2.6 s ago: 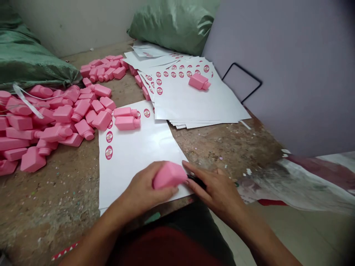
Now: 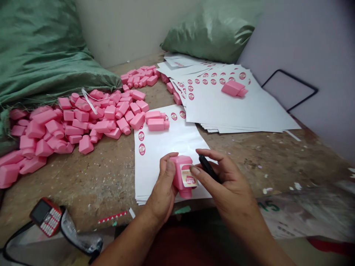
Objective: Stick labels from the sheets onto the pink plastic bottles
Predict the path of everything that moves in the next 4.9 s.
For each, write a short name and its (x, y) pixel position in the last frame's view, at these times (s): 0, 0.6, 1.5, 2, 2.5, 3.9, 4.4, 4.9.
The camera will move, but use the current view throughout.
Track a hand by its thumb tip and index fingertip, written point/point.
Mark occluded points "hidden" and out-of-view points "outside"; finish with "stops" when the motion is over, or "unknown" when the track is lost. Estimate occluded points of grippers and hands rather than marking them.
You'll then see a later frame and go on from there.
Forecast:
pink plastic bottle: (183, 176) (183, 175) (178, 172) (182, 182) (167, 190) outside hidden hidden
pink plastic bottle: (85, 145) (85, 145) (85, 145) (85, 145) (85, 145) (85, 145) (85, 145) (74, 147)
black pen-like tool: (209, 168) (209, 168) (216, 179) (207, 172) (201, 165) hidden hidden (185, 162)
pink and cream label: (189, 176) (188, 174) (184, 174) (185, 180) (168, 186) outside hidden hidden
left hand: (169, 157)/(177, 155) (170, 156)/(178, 155) (180, 165)/(172, 153) (202, 197)/(182, 159) (166, 183)/(167, 168) outside/(19, 248) (81, 152)/(85, 143) (84, 149)/(75, 145)
right hand: (192, 166)/(195, 152) (192, 164)/(195, 152) (198, 177)/(195, 153) (187, 172)/(188, 160) (185, 166)/(188, 164) unknown

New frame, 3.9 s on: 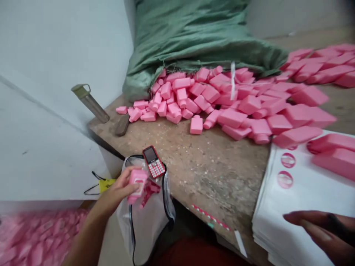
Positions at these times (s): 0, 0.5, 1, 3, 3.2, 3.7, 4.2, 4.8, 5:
pink plastic bottle: (196, 125) (196, 125) (203, 123) (347, 265) outside outside (345, 235) (331, 226) (328, 225)
white label sheet: (319, 192) (319, 192) (319, 192) outside outside stops
left hand: (139, 184)/(140, 171) (198, 130)/(204, 123) (216, 132)/(203, 121) outside/(346, 248) outside outside outside/(345, 214) (346, 217)/(331, 209) (346, 217)/(331, 208)

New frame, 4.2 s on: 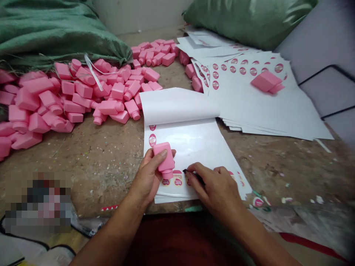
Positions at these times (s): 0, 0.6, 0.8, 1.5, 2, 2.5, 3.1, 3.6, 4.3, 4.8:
pink plastic bottle: (164, 159) (161, 157) (161, 158) (163, 159) (162, 158) (162, 159) (176, 174) (178, 175) (174, 170) (175, 175)
black pen-like tool: (194, 175) (193, 188) (198, 213) (196, 176) (196, 184) (227, 189) (213, 168) (201, 167) (195, 167) (216, 163)
pink and cream label: (177, 178) (177, 178) (177, 178) (177, 178) (177, 178) (203, 194) (192, 172) (185, 176) (180, 173) (177, 173)
left hand: (167, 150)/(165, 146) (162, 149)/(162, 147) (162, 149)/(162, 146) (164, 151)/(164, 147) (162, 149)/(162, 146) (165, 150)/(163, 147) (167, 154)/(171, 151) (162, 154)/(173, 153) (175, 164)/(170, 153) (180, 167)/(170, 156)
right hand: (190, 170)/(188, 174) (187, 185)/(181, 170) (185, 205)/(176, 188) (189, 172)/(187, 171) (189, 180)/(184, 166) (204, 193)/(202, 184) (192, 169)/(195, 159) (185, 165)/(188, 154) (182, 164)/(182, 156) (197, 161)/(197, 163)

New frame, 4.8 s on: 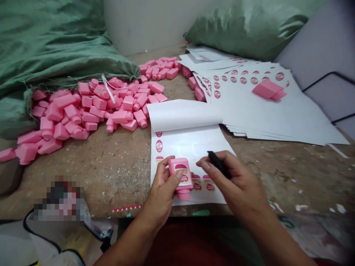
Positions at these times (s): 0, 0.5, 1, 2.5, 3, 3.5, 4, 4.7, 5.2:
pink plastic bottle: (181, 177) (182, 183) (179, 180) (76, 234) hidden hidden hidden hidden hidden
pink plastic bottle: hidden hidden hidden hidden hidden (81, 134) (158, 157) stops
black pen-like tool: (219, 165) (211, 165) (207, 170) hidden hidden (242, 178) (195, 179) (188, 179) (190, 179)
pink and cream label: (183, 175) (182, 180) (179, 175) (80, 235) hidden hidden hidden hidden hidden
left hand: (185, 169)/(176, 160) (196, 192)/(180, 163) (171, 163)/(176, 161) (77, 259)/(86, 208) (68, 141)/(70, 134) (91, 134)/(74, 127) (162, 163)/(157, 144) (161, 153)/(159, 145) (161, 153)/(158, 145)
right hand: (201, 163)/(201, 166) (191, 165)/(190, 161) (205, 163)/(198, 172) unknown

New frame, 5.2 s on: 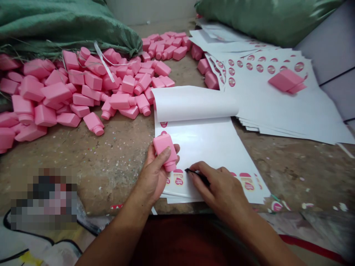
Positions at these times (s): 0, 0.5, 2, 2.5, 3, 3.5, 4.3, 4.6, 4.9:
pink plastic bottle: (166, 151) (169, 153) (167, 153) (166, 153) (166, 153) (167, 152) (163, 150) (178, 160) (195, 176)
black pen-like tool: (199, 176) (200, 176) (203, 178) (200, 175) (195, 171) (194, 169) (207, 211) (234, 178) (228, 166)
pink and cream label: (179, 177) (179, 177) (179, 177) (179, 177) (179, 177) (179, 177) (182, 196) (208, 186) (206, 177)
left hand: (170, 147)/(164, 137) (176, 150)/(168, 141) (170, 148)/(165, 139) (169, 148)/(165, 138) (170, 148)/(165, 138) (171, 148)/(166, 138) (165, 145)/(165, 138) (185, 156)/(174, 141) (185, 157)/(183, 147)
right hand: (193, 172)/(189, 172) (195, 173)/(191, 174) (195, 175)/(191, 173) (195, 172)/(190, 170) (195, 168)/(189, 168) (193, 166)/(185, 168) (194, 207)/(184, 196) (209, 177)/(211, 180) (208, 167)/(212, 152)

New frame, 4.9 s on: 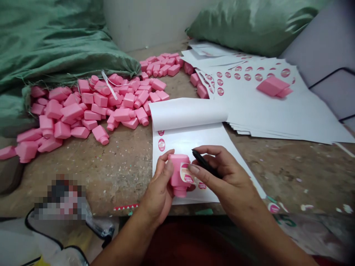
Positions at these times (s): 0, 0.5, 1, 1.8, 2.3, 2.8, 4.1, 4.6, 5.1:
pink plastic bottle: (180, 174) (182, 175) (178, 175) (171, 191) outside hidden hidden hidden hidden
pink plastic bottle: (100, 134) (100, 134) (100, 134) (100, 134) (100, 134) hidden (155, 153) stops
black pen-like tool: (206, 164) (203, 165) (197, 167) (198, 160) (198, 169) (198, 178) (173, 171) (172, 170) (175, 172)
pink and cream label: (187, 174) (186, 174) (185, 176) (171, 187) hidden hidden hidden hidden hidden
left hand: (173, 158)/(174, 152) (169, 158)/(176, 153) (184, 168)/(176, 155) (187, 210)/(169, 170) (58, 195)/(62, 183) unknown
right hand: (191, 166)/(194, 154) (190, 166)/(192, 152) (190, 165)/(188, 158) (184, 161)/(187, 163) unknown

